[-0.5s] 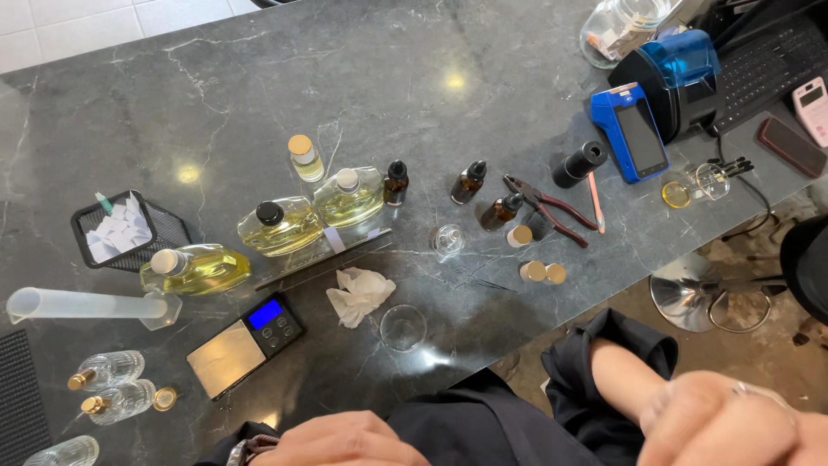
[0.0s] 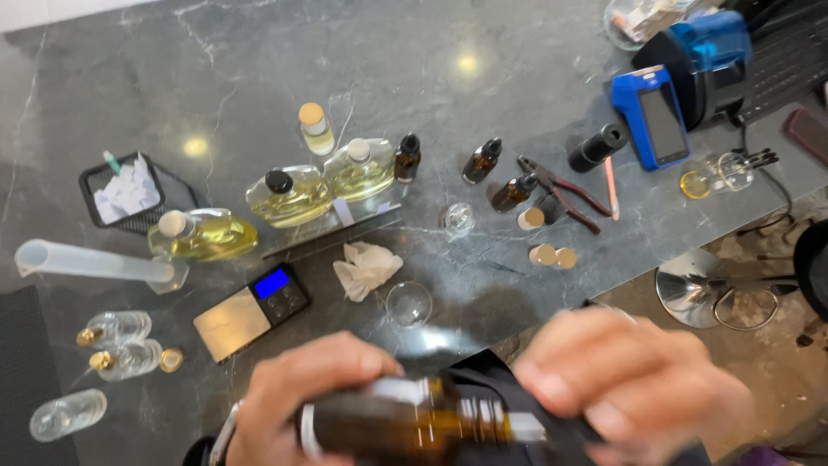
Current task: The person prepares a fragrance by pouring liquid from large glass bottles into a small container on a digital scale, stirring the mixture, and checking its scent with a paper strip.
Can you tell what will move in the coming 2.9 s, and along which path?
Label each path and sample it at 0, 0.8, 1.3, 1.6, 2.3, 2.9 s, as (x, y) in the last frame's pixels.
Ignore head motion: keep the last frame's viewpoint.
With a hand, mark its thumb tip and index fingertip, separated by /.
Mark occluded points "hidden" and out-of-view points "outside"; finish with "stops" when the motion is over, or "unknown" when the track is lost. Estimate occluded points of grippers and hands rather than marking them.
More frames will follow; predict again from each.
amber dropper bottle with black cap: (408, 422) (334, 317) (323, 304) (335, 281) (324, 284) (324, 284)
crumpled white tissue: (367, 269) (367, 269) (379, 249) (394, 286) (384, 273) (313, 335)
small clear glass beaker: (408, 304) (388, 305) stops
left hand: (346, 410)/(376, 357) (347, 352)/(317, 301) (363, 304)/(331, 282) (359, 288)/(328, 261) (268, 382)/(228, 396) outside
right hand: (656, 423)/(621, 416) (388, 334)/(382, 270) (396, 258)/(386, 258) (407, 292)/(391, 286) (405, 276)/(394, 267) (242, 420)/(227, 419)

